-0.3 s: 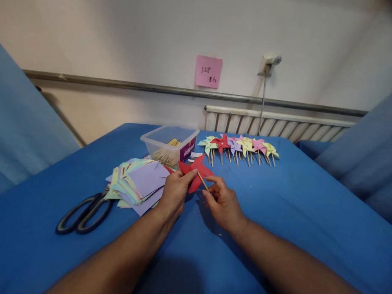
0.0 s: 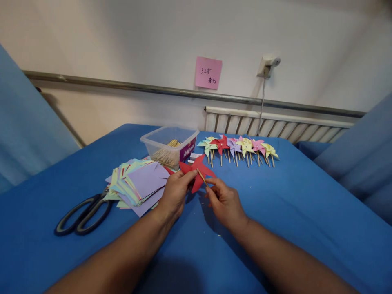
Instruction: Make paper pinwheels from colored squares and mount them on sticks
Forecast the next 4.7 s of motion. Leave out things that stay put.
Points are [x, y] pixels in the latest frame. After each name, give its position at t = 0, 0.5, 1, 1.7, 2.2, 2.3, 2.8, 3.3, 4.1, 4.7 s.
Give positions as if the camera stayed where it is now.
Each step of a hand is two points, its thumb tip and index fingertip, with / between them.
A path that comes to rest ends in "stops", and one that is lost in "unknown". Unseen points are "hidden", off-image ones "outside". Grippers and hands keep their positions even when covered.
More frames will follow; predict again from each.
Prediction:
red paper pinwheel on a stick: [198, 172] [202, 165] [208, 163] [200, 172] [200, 174] [200, 173] [201, 175] [202, 176] [205, 179] [207, 181]
left hand: [199, 172]/[198, 177] [198, 170]/[201, 175] [200, 170]/[195, 165] [201, 172]/[194, 176] [202, 172]/[194, 177] [202, 173]/[194, 177] [203, 175]/[196, 179] [203, 176]/[197, 180] [205, 179]/[201, 182] [208, 181]/[202, 184]
right hand: [206, 191]/[202, 182] [208, 183]/[208, 184] [212, 179]/[210, 182] [203, 186]/[202, 190] [201, 189]/[201, 193] [201, 190]/[201, 193] [199, 194]/[200, 198] [203, 189]/[208, 182] [206, 187]/[207, 183] [216, 178]/[218, 180]

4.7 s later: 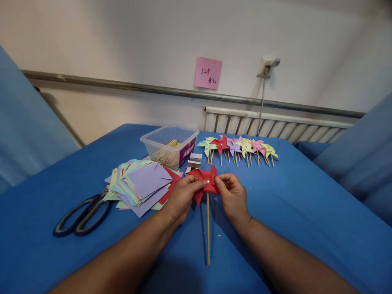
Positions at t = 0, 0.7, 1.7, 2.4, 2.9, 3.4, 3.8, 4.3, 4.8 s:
red paper pinwheel on a stick: [207, 181] [208, 182] [212, 180] [215, 177] [215, 175] [215, 174] [218, 172] [198, 152] [199, 150]
left hand: [208, 182]/[202, 185] [210, 183]/[204, 187] [210, 179]/[210, 184] [211, 180]/[213, 186] [217, 190]/[214, 190] [218, 189]/[215, 192] [219, 194]/[214, 199] [206, 174]/[203, 178] [206, 175]/[203, 176]
right hand: [216, 179]/[217, 181] [210, 183]/[212, 185] [214, 180]/[213, 180] [217, 177]/[217, 178] [218, 176]/[216, 175] [218, 174]/[217, 175] [221, 170]/[220, 173] [207, 180]/[205, 188] [201, 189]/[206, 191]

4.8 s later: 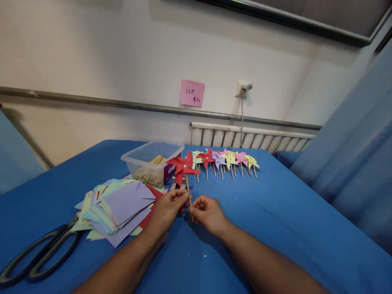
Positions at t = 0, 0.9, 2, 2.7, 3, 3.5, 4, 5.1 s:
red paper pinwheel on a stick: [184, 167] [195, 161] [194, 165] [191, 166] [195, 159] [221, 157] [219, 157] [217, 159]
left hand: [192, 193]/[190, 194] [194, 204]/[194, 201] [195, 206]/[196, 204] [196, 207]/[197, 205] [196, 208]/[197, 205] [197, 208]/[197, 206] stops
right hand: [187, 208]/[193, 210] [204, 185]/[203, 188] [204, 186]/[204, 188] [205, 186]/[205, 187] [207, 184]/[207, 185] [224, 180]/[223, 185] stops

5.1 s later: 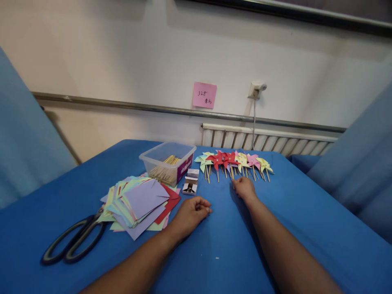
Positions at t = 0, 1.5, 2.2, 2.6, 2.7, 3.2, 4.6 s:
lavender paper square with slits: [146, 197] [157, 194] [151, 196] [162, 179] [189, 185] [206, 198] [203, 194]
left hand: [211, 210]/[211, 207] [165, 199]/[161, 188] [156, 202]/[153, 195] [156, 182]/[154, 178] [179, 181]/[177, 178] [204, 193]/[197, 199] [199, 192]/[203, 191]
right hand: [233, 181]/[235, 186] [207, 203]/[211, 208] [206, 207]/[209, 211] [208, 200]/[206, 204] [216, 193]/[207, 196] [211, 195]/[212, 197] [210, 197]/[209, 202]

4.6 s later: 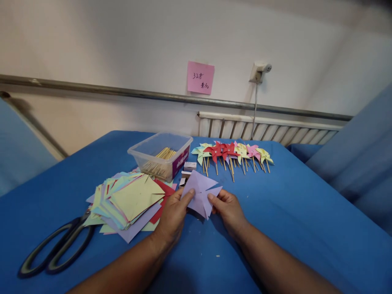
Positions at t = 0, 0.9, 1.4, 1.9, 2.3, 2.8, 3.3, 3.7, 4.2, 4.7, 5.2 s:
lavender paper square with slits: [201, 193] [203, 192] [203, 192] [201, 204] [198, 199] [196, 193] [199, 195] [201, 194] stops
left hand: [196, 190]/[200, 188] [199, 193]/[203, 196] [198, 191]/[202, 193] [202, 196]/[202, 193] [199, 192]/[198, 187] [197, 191]/[198, 186] [200, 194]/[201, 188] [203, 197]/[203, 192] [204, 198]/[203, 193] stops
right hand: [208, 194]/[207, 199] [211, 193]/[209, 194] [212, 193]/[209, 193] [209, 200]/[209, 199] [215, 204]/[211, 194] [205, 209]/[203, 208] [207, 203]/[208, 208] stops

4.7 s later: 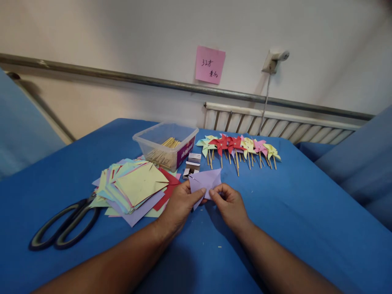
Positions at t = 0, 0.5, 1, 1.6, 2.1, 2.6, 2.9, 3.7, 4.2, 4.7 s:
lavender paper square with slits: [205, 185] [205, 185] [205, 184] [205, 185] [210, 197] [210, 190] [211, 191] [197, 181] [200, 185] [203, 186]
left hand: [209, 189]/[207, 185] [210, 190]/[207, 186] [209, 189]/[208, 185] [208, 189]/[205, 186] [211, 197]/[209, 189] [209, 189]/[210, 184] [214, 193]/[217, 190] [197, 183]/[199, 176] [203, 187]/[204, 184] [205, 188]/[206, 188]
right hand: [211, 191]/[212, 198] [210, 192]/[212, 197] [209, 192]/[212, 198] [209, 192]/[212, 195] [211, 194]/[213, 184] [212, 189]/[216, 183] [213, 188]/[217, 183] [209, 198]/[210, 179] [202, 205]/[202, 202] [208, 192]/[209, 199]

